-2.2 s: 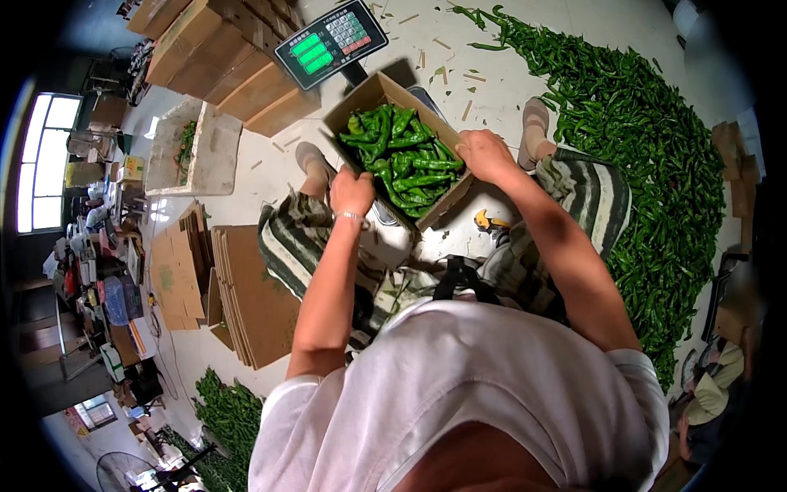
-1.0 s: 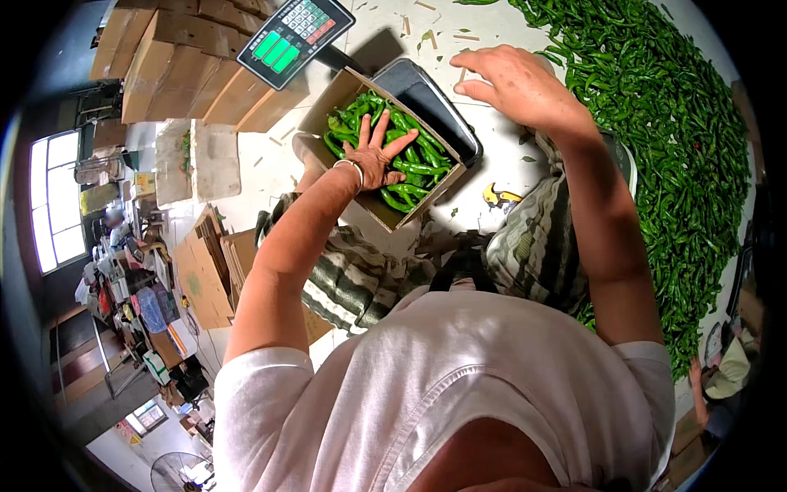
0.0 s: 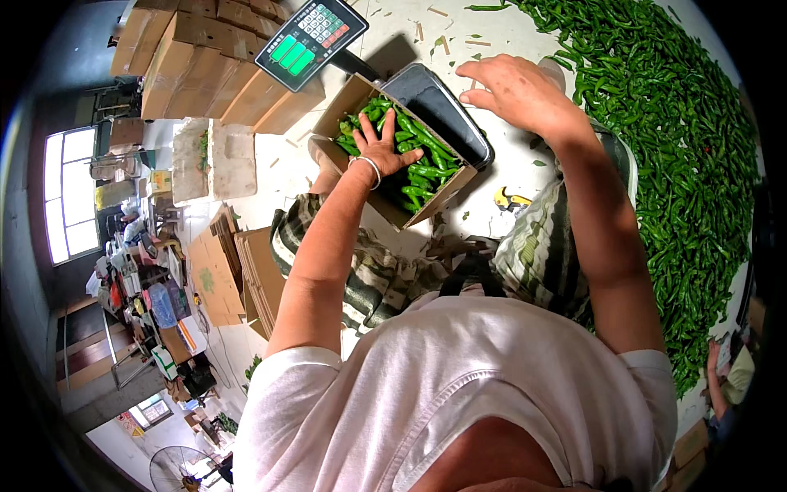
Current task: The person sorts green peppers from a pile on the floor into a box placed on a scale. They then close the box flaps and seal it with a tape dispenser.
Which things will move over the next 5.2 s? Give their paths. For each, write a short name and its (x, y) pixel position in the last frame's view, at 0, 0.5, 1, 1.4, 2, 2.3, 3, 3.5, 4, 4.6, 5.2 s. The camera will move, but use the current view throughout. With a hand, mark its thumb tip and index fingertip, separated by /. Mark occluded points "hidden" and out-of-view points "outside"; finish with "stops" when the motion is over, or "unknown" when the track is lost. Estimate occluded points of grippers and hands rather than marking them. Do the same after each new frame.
left hand: (421, 155)/(388, 111) (378, 132)/(370, 114) (354, 117)/(345, 122) (358, 106)/(339, 103) (362, 120)/(352, 101) (353, 120)/(353, 114) (386, 154)/(388, 128) (409, 176)/(411, 159) (360, 137)/(345, 130) (430, 170)/(437, 156) (389, 180)/(397, 165)
right hand: (469, 94)/(467, 72) (478, 98)/(477, 76) (470, 89)/(469, 66) (472, 90)/(468, 67) (465, 96)/(459, 70) (465, 98)/(461, 75) (473, 97)/(471, 72) (466, 99)/(463, 75) (457, 98)/(452, 74) (434, 93)/(428, 74) (422, 109)/(415, 85)

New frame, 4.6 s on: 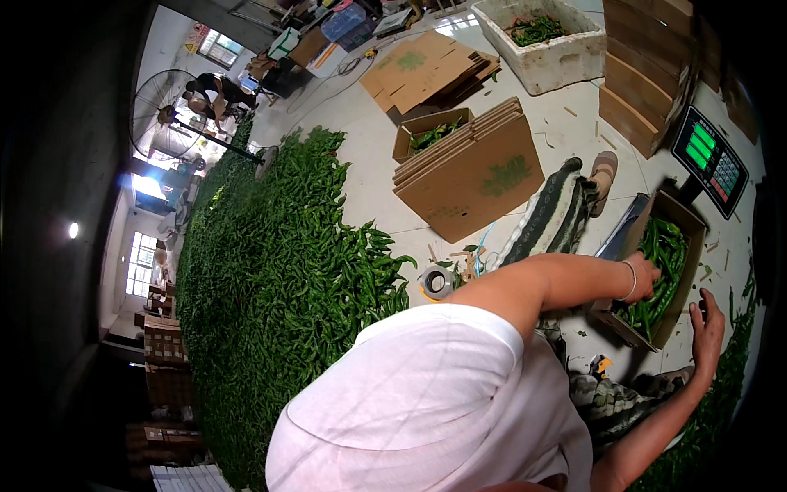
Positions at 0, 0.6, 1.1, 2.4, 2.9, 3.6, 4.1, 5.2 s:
long green pepper: hidden (635, 319) (635, 319) (636, 321) (678, 251) hidden hidden hidden
left hand: (634, 304)/(643, 305) (634, 277)/(645, 280) (640, 245)/(649, 243) (638, 306)/(631, 301) (667, 258)/(661, 262) (615, 295)/(662, 290) (674, 223)/(680, 205) (667, 258)/(671, 253)
right hand: (696, 305)/(705, 292) (692, 303)/(703, 290) (696, 308)/(707, 298) (702, 322)/(712, 312) (702, 324)/(714, 312) (678, 324)/(690, 310) (620, 305)/(648, 290) (652, 288)/(669, 284)

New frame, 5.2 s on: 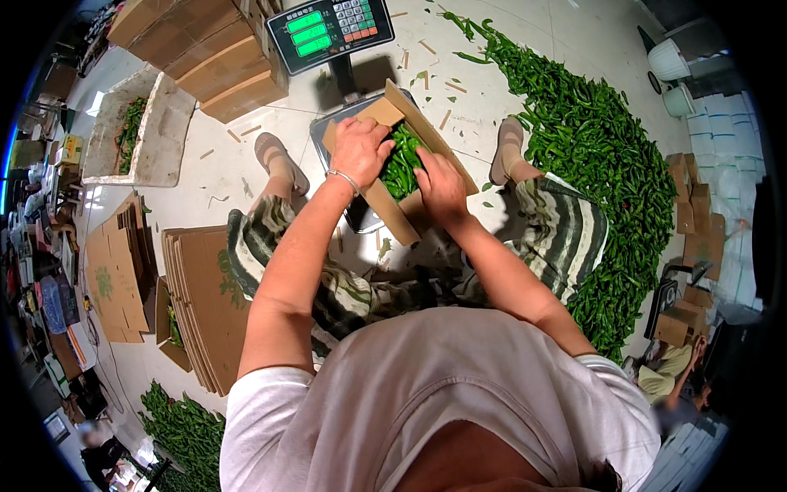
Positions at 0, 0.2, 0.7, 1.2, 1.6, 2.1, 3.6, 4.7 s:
left hand: (389, 143)/(386, 134) (383, 145)/(382, 139) (388, 152)/(391, 143) (392, 154)/(399, 146) (384, 153)/(389, 149) (381, 156)/(383, 153) (399, 150)/(400, 137) (401, 145)/(389, 111)
right hand: (410, 175)/(416, 153) (410, 176)/(416, 170) (418, 173)/(424, 161) (408, 169)/(408, 144) (405, 168)/(414, 145) (414, 179)/(419, 159) (408, 167)/(410, 145) (406, 180)/(405, 156)

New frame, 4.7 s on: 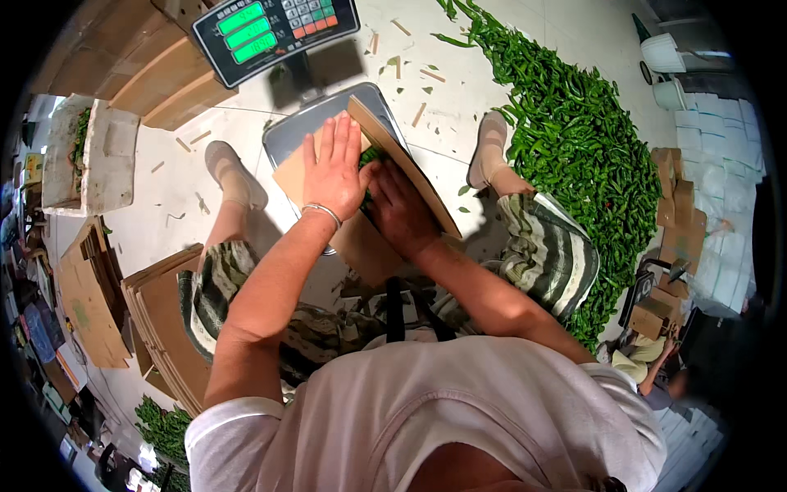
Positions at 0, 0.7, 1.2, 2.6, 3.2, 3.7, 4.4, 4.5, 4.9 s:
left hand: (369, 163)/(355, 122) (366, 157)/(343, 119) (341, 144)/(325, 116) (335, 164)/(323, 144) (367, 165)/(361, 143) (370, 173)/(366, 142) (373, 173)/(370, 139) (374, 171)/(371, 139) (380, 171)/(374, 135)
right hand: (376, 204)/(374, 176) (386, 221)/(403, 164) (373, 230)/(371, 200) (387, 241)/(368, 182) (378, 234)/(377, 176) (375, 239)/(369, 177) (451, 150)/(413, 162) (460, 147)/(414, 159) (379, 188)/(393, 142)

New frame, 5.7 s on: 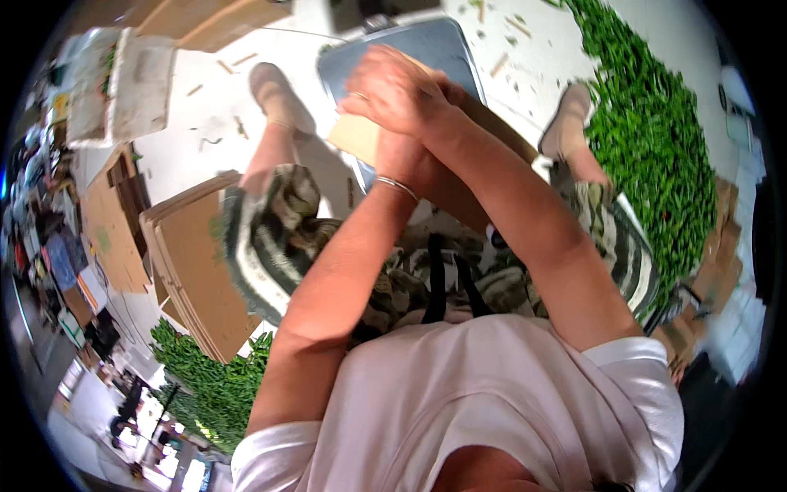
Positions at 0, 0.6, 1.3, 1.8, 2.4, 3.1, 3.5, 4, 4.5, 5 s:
yellow tape dispenser: (507, 237) (507, 237) (516, 210) (629, 273) (509, 84) (492, 189) (443, 170) (434, 174) (382, 143) (412, 141)
left hand: (457, 121)/(454, 92) (450, 114)/(453, 73) (445, 120)/(454, 84) (442, 111)/(451, 84) (444, 115)/(455, 96) (444, 108)/(456, 74) (412, 83)/(419, 61) (410, 101)/(427, 99) (369, 76)/(376, 85) (275, 42)/(280, 52)
right hand: (345, 110)/(356, 91) (551, 130)/(552, 126) (524, 213)/(517, 188) (609, 187)/(606, 149) (503, 48)/(501, 63) (474, 171)/(516, 111) (450, 180)/(488, 119) (451, 178)/(490, 118) (429, 169)/(409, 97) (446, 182)/(432, 113)

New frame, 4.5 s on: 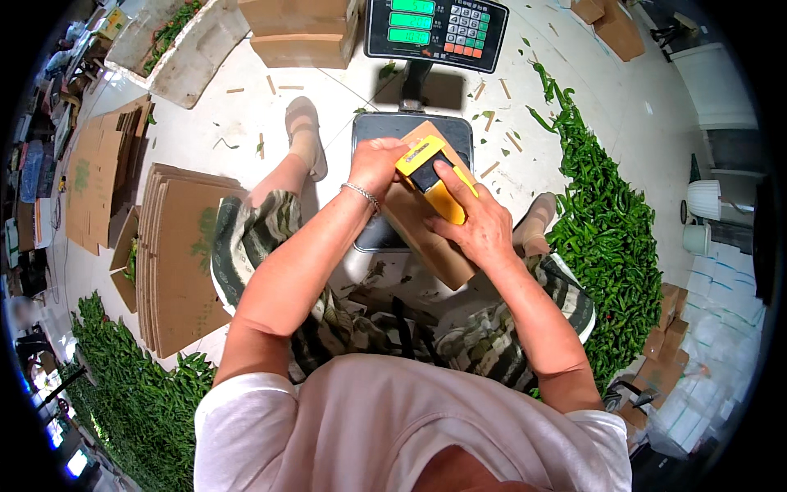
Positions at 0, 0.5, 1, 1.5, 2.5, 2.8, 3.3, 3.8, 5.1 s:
cardboard box of green peppers: (430, 205) (430, 205) (430, 202) (440, 196) (528, 253) (519, 243) (505, 230) (508, 239) (552, 232)
yellow tape dispenser: (435, 180) (448, 191) (446, 182) (443, 187) (520, 314) (522, 309) (511, 307) (506, 309) (485, 276)
left hand: (413, 143)/(415, 152) (340, 86)/(338, 96) (379, 163)/(370, 172) (386, 137)/(389, 163) (437, 132)/(424, 127) (441, 132)/(431, 124) (472, 176)/(466, 173) (467, 182)/(459, 173) (471, 187)/(465, 179)
right hand: (434, 224)/(442, 165) (445, 237)/(452, 182) (444, 231)/(452, 177) (440, 228)/(447, 177) (512, 339)/(527, 305) (512, 335)/(522, 301) (502, 339)/(512, 300) (496, 338)/(506, 301) (480, 301)/(482, 261)

